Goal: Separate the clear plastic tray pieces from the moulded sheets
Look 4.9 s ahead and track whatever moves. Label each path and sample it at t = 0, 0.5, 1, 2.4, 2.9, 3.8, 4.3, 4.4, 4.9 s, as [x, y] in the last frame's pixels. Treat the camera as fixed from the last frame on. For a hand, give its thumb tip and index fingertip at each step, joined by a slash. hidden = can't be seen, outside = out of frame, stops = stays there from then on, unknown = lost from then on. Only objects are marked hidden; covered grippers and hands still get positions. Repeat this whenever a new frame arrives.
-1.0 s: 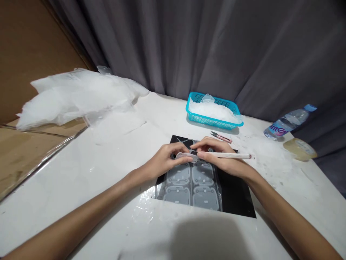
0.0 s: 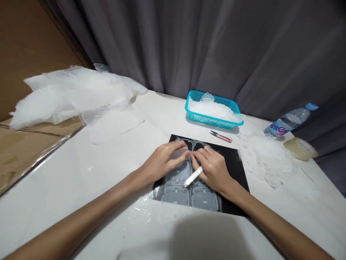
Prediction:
white craft knife: [194, 176] [198, 170] [194, 178] [202, 169] [191, 178] [202, 174] [201, 171] [205, 168] [204, 171]
clear plastic tray piece: [180, 155] [173, 147] [179, 148] [182, 149] [173, 154] [179, 158] [169, 154] [168, 156] [174, 160]
left hand: [190, 152]/[187, 155] [181, 135]/[175, 137] [189, 145]/[183, 141] [190, 157]/[184, 151] [181, 162]/[176, 159] [190, 160]/[179, 158] [182, 164]/[174, 159] [180, 166]/[173, 161] [184, 164]/[180, 162]
right hand: [193, 157]/[191, 157] [197, 156]/[195, 157] [183, 165]/[190, 164] [189, 158]/[191, 163] [186, 165]/[188, 169] [191, 165]/[195, 168] [202, 163]/[203, 166] [203, 160]/[204, 163] [190, 166]/[193, 158]

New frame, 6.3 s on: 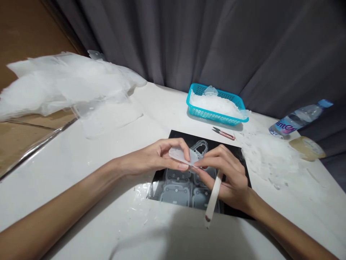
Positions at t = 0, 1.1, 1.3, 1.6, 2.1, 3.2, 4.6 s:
white craft knife: [214, 195] [212, 182] [209, 169] [214, 168] [211, 177] [209, 169] [219, 179]
left hand: [191, 169]/[187, 162] [193, 166]/[189, 158] [193, 157]/[178, 158] [192, 160]/[180, 155] [191, 161]/[183, 156] [192, 158]/[180, 155] [191, 152]/[187, 157]
right hand: [197, 167]/[195, 168] [199, 162]/[202, 159] [197, 158]/[202, 150] [198, 156]/[201, 149] [192, 163]/[196, 167] [190, 161]/[190, 160] [196, 162]/[194, 162]

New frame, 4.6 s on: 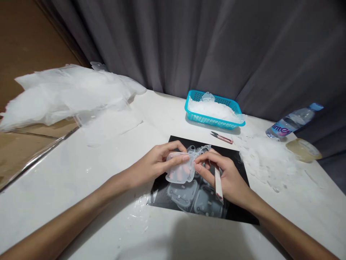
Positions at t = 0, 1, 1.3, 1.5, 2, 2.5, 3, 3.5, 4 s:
white craft knife: [218, 183] [218, 175] [215, 180] [222, 175] [225, 172] [230, 165] [224, 117] [233, 173] [238, 179]
clear plastic tray piece: [180, 168] [188, 172] [188, 175] [191, 174] [188, 170] [205, 153] [216, 109] hidden hidden
moulded clear plastic sheet: [196, 189] [196, 189] [196, 189] [196, 189] [196, 189] [202, 182] [198, 177] [195, 170] [197, 172]
left hand: [190, 157]/[186, 163] [194, 158]/[188, 163] [194, 158]/[188, 166] [195, 158]/[189, 165] [193, 154]/[185, 161] [196, 171]/[193, 164] [200, 192]/[198, 158] [196, 186]/[207, 182] [197, 190]/[211, 185]
right hand: [195, 167]/[193, 167] [198, 165]/[196, 158] [199, 166]/[197, 167] [203, 158]/[202, 162] [200, 170]/[204, 171] [217, 146]/[218, 150] [223, 107]/[221, 115] [215, 172]/[212, 173] [217, 179]/[213, 179]

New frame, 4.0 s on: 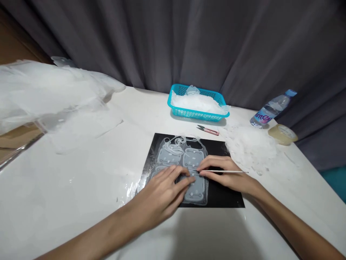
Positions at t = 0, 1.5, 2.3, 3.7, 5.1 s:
white craft knife: [222, 171] [220, 189] [221, 190] [221, 190] [236, 151]
left hand: [183, 187]/[197, 180] [187, 186]/[196, 176] [186, 187]/[194, 176] [187, 190]/[193, 175] [204, 159]/[202, 156]
right hand: [202, 174]/[198, 174] [199, 175]/[198, 179] [199, 176]/[191, 169] [201, 173]/[196, 172] [209, 152]/[200, 148]

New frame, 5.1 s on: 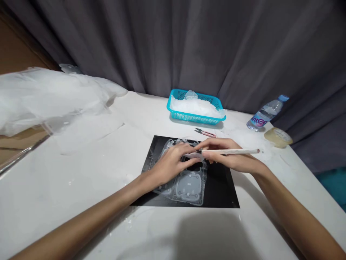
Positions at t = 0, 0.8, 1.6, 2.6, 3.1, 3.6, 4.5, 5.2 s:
white craft knife: [230, 152] [222, 164] [227, 156] [236, 155] [232, 157] [235, 158] [227, 166] [231, 163]
clear plastic tray piece: [193, 155] [186, 153] [181, 148] [190, 158] [189, 162] [191, 161] [187, 160] [191, 164]
left hand: [200, 160]/[199, 157] [196, 153]/[194, 153] [186, 138]/[183, 143] [198, 153]/[194, 154] [198, 158]/[188, 160] [198, 160]/[193, 161] [196, 164]/[201, 165] [198, 156]/[192, 164]
right hand: [205, 152]/[196, 149] [202, 155]/[200, 157] [205, 147]/[203, 144] [204, 148]/[203, 155] [201, 153]/[202, 156] [205, 162]/[209, 164] [198, 165]/[199, 159] [201, 154]/[201, 158]

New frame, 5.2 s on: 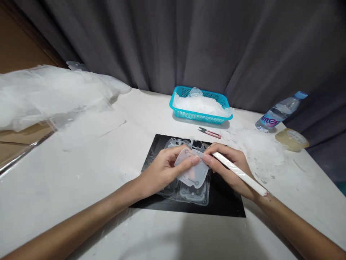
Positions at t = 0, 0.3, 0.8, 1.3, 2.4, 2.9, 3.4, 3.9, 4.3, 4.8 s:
white craft knife: [238, 172] [239, 171] [218, 172] [208, 178] stops
pink thread snips: [210, 133] [210, 133] [210, 133] [209, 135] [210, 149] [211, 152] [209, 154] [208, 153] [206, 157] [206, 157]
clear plastic tray piece: [192, 168] [193, 168] [192, 168] [193, 168] [192, 165] [193, 168] [193, 169] [193, 169] [195, 173] [196, 174]
left hand: [200, 159]/[193, 167] [201, 158]/[197, 162] [199, 158]/[192, 165] [198, 158]/[193, 166] [194, 161]/[200, 160] [194, 164]/[202, 162] [195, 165]/[202, 162] [195, 168]/[202, 164] [196, 172]/[207, 165] [195, 173]/[207, 164]
right hand: [203, 157]/[203, 161] [203, 158]/[203, 160] [203, 158]/[196, 151] [207, 136]/[205, 133] [213, 158]/[199, 148] [213, 162]/[199, 148] [214, 165]/[199, 149] [213, 165]/[199, 148] [215, 168]/[200, 151] [214, 169]/[198, 151]

